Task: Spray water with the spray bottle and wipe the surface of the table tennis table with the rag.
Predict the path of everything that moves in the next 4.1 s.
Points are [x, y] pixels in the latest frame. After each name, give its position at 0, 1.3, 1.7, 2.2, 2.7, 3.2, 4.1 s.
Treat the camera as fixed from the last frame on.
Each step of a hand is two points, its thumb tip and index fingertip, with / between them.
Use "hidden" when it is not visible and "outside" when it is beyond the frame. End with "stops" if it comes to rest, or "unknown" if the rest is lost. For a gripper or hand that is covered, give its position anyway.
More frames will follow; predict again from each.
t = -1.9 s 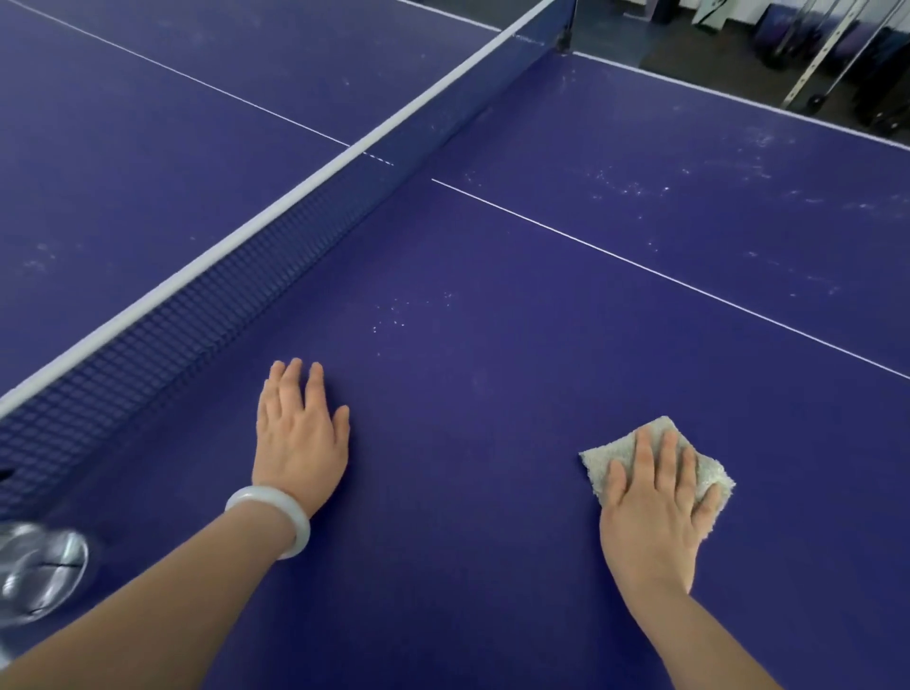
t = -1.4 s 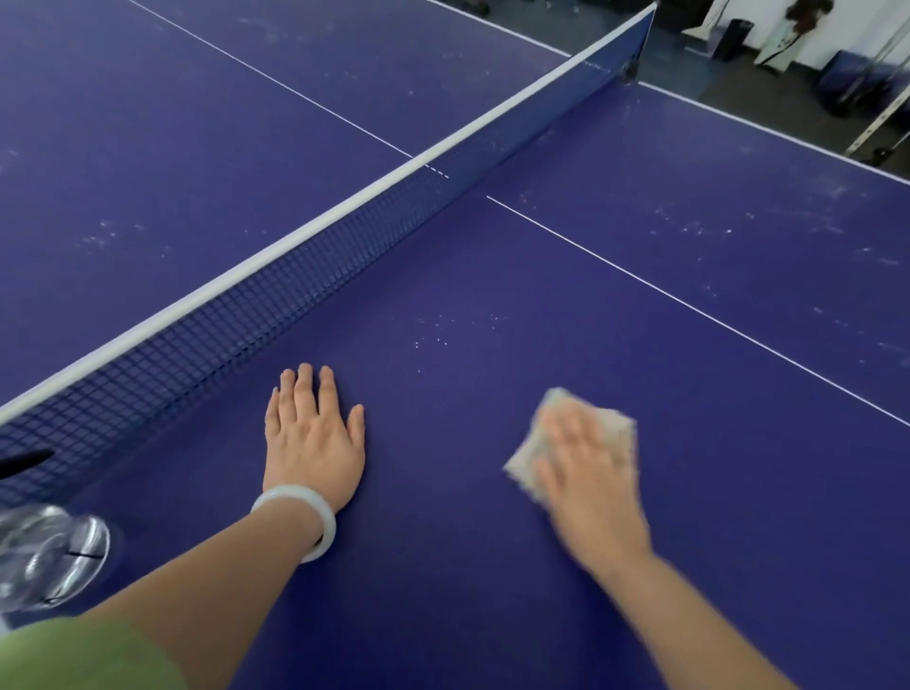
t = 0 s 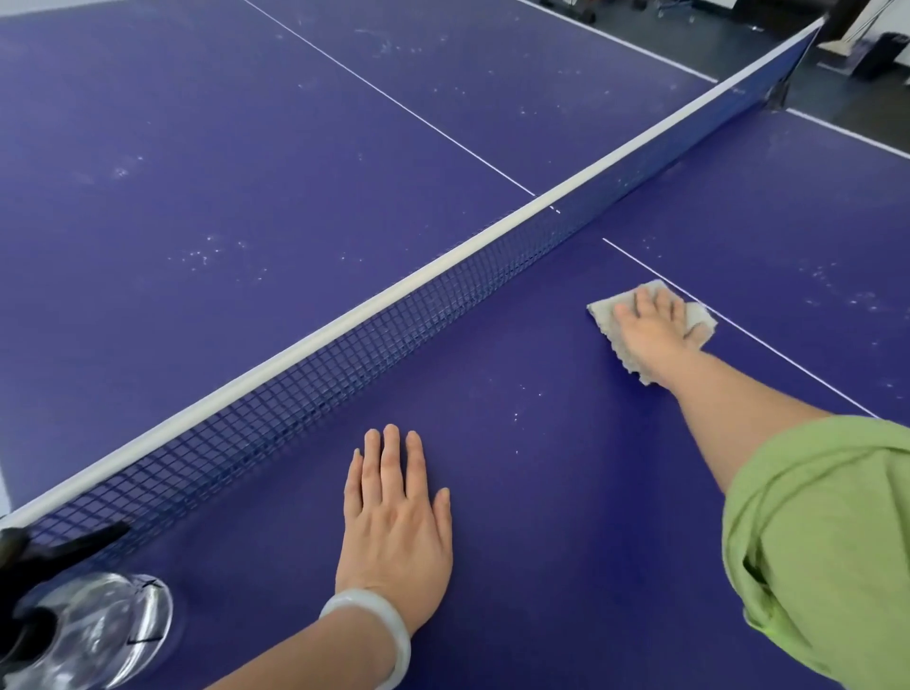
light gray rag: [650, 324] [562, 457] [510, 542] [632, 593] outside outside outside
left hand: [435, 489]/[400, 450] [433, 484]/[411, 431] outside/[346, 632] outside/[340, 638] outside/[338, 637] outside/[336, 642] outside
right hand: [628, 309]/[643, 292] [531, 468]/[547, 411] [476, 572]/[485, 495] [593, 602]/[623, 541] outside outside outside

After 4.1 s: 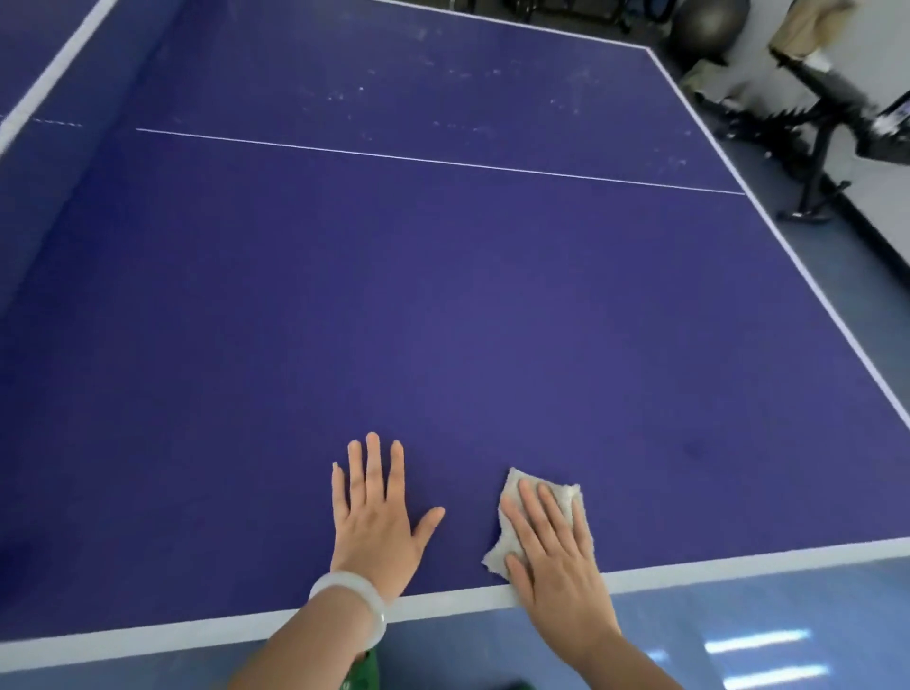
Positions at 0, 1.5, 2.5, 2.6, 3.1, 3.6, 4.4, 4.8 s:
light gray rag: [537, 524] [819, 509] [816, 500] [846, 500] outside outside outside outside
left hand: [434, 504]/[391, 459] [707, 499]/[590, 436] [718, 506]/[680, 444] [760, 497]/[729, 436] [822, 445]/[784, 387] [798, 444]/[775, 387] outside outside
right hand: [516, 545]/[514, 500] [791, 500]/[809, 476] [793, 507]/[789, 470] [826, 502]/[822, 472] [903, 495]/[901, 475] outside outside outside

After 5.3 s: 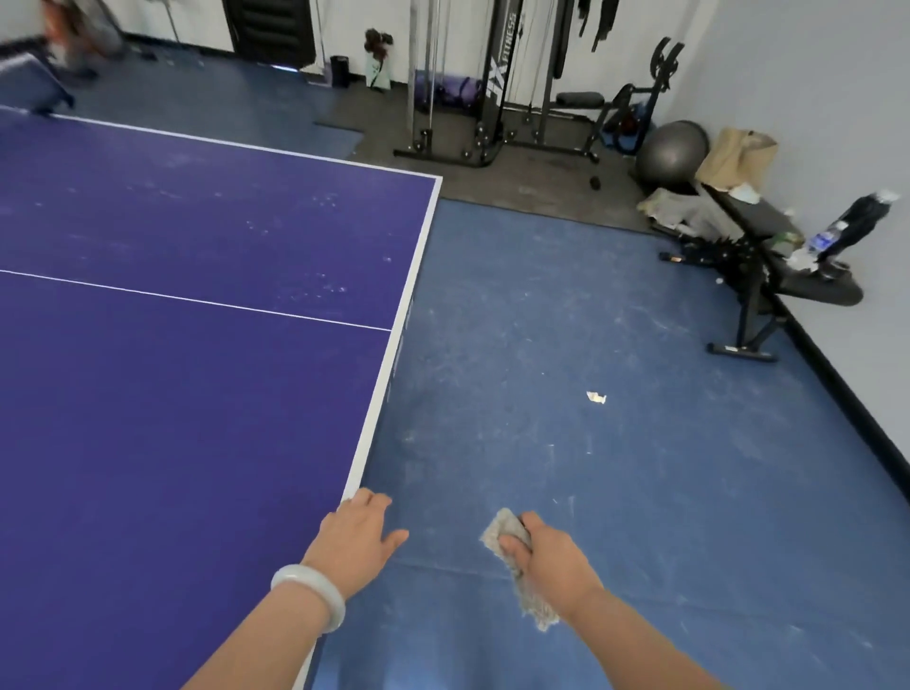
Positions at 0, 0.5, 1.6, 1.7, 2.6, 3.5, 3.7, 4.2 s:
light gray rag: [519, 565] [532, 416] [349, 376] [349, 376] [318, 342] [352, 351] [355, 334] [296, 329]
left hand: [405, 523]/[389, 493] [429, 435]/[398, 422] [297, 460]/[245, 475] [294, 457]/[246, 478] [298, 466]/[256, 485] stops
right hand: [505, 536]/[520, 543] [517, 401]/[527, 406] [346, 377]/[328, 372] [348, 376]/[335, 375] [298, 357]/[293, 329] [349, 373]/[330, 357] [334, 351]/[325, 333] [287, 349]/[266, 329]

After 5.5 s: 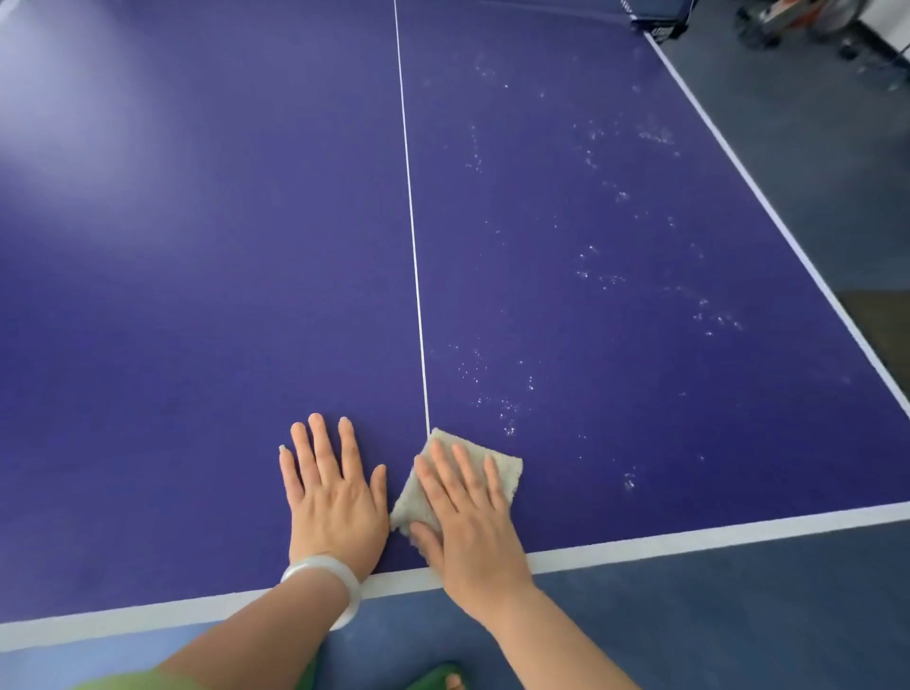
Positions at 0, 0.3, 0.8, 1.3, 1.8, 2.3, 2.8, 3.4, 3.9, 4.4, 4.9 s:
light gray rag: [456, 491] [582, 424] [517, 343] [484, 433] [505, 485] [549, 486] [621, 468] [657, 443] [633, 412] [651, 397] [706, 353]
left hand: [376, 469]/[338, 433] [374, 466]/[335, 431] [376, 465]/[334, 428] [376, 464]/[335, 428] [375, 467]/[333, 429] [377, 466]/[334, 430] [539, 441]/[507, 402] [542, 443]/[499, 411] [548, 437]/[500, 412] [546, 439]/[504, 408] [546, 439]/[505, 406]
right hand: [416, 518]/[425, 458] [548, 414]/[575, 388] [488, 351]/[498, 314] [452, 455]/[462, 406] [467, 510]/[480, 455] [509, 504]/[528, 450] [584, 483]/[598, 436] [629, 465]/[622, 418] [612, 416]/[601, 382] [633, 402]/[622, 375] [681, 344]/[692, 318]

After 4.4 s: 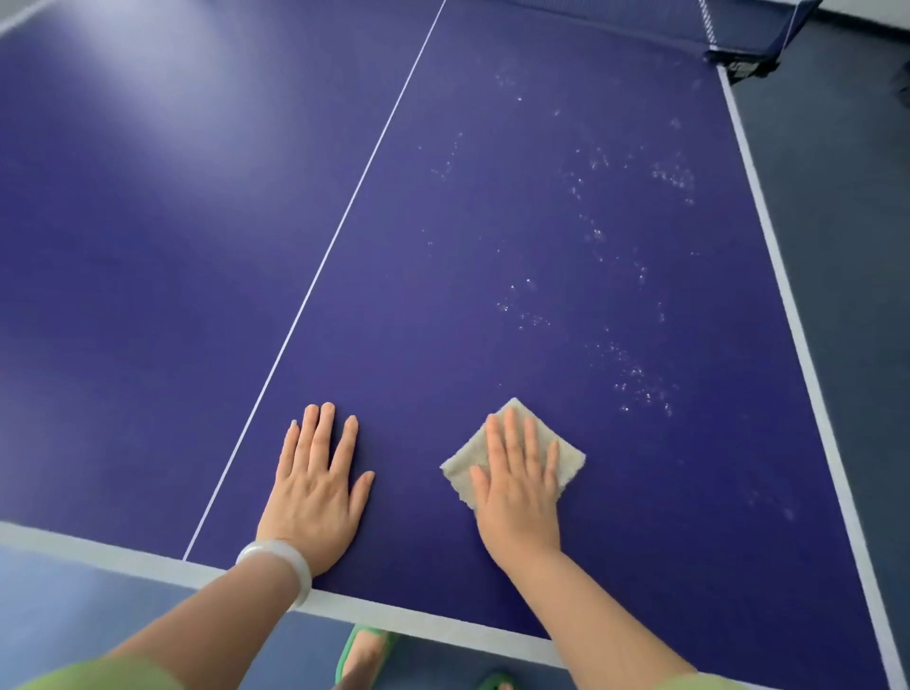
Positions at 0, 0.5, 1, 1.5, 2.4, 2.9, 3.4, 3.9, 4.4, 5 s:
light gray rag: [513, 460] [610, 429] [649, 470] [669, 560] [687, 588] [851, 631] [797, 426] [762, 554] [749, 465] [702, 482]
left hand: [365, 469]/[345, 423] [367, 469]/[346, 421] [366, 467]/[343, 424] [493, 501]/[459, 453] [508, 481]/[488, 448] [577, 460]/[529, 418] [576, 460]/[523, 422] [579, 461]/[525, 422] [580, 459]/[527, 419] [573, 461]/[524, 426]
right hand: [483, 458]/[498, 425] [581, 411]/[610, 385] [621, 459]/[646, 431] [639, 559]/[652, 515] [658, 584]/[673, 539] [827, 619]/[826, 575] [777, 417]/[789, 386] [730, 553]/[739, 510] [725, 455]/[739, 427] [670, 477]/[690, 445]

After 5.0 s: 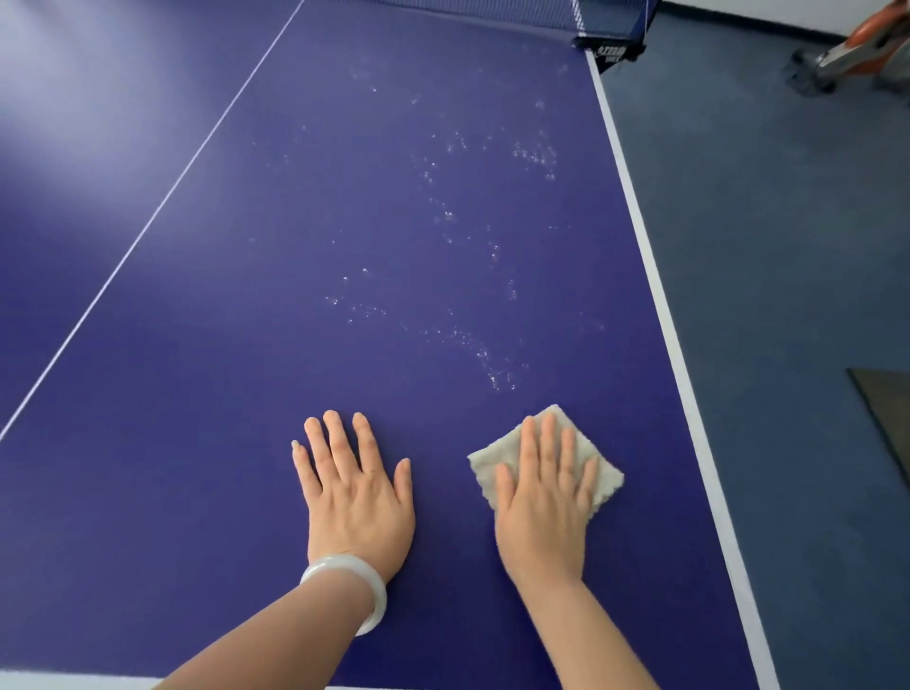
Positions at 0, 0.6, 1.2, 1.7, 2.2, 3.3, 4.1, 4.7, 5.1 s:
light gray rag: [546, 467] [504, 421] [586, 393] [643, 361] [674, 524] [512, 444] [481, 446] [486, 382] [328, 322]
left hand: [398, 463]/[350, 430] [392, 460]/[350, 428] [390, 463]/[350, 430] [390, 465]/[348, 431] [392, 461]/[347, 421] [390, 464]/[349, 434] [228, 396]/[232, 374] [188, 365]/[170, 341] [182, 353]/[172, 343]
right hand: [509, 466]/[536, 427] [472, 425]/[492, 387] [559, 382]/[581, 356] [618, 349]/[630, 320] [653, 517]/[669, 476] [491, 451]/[507, 403] [451, 453]/[484, 416] [459, 370]/[490, 353] [300, 324]/[326, 293]

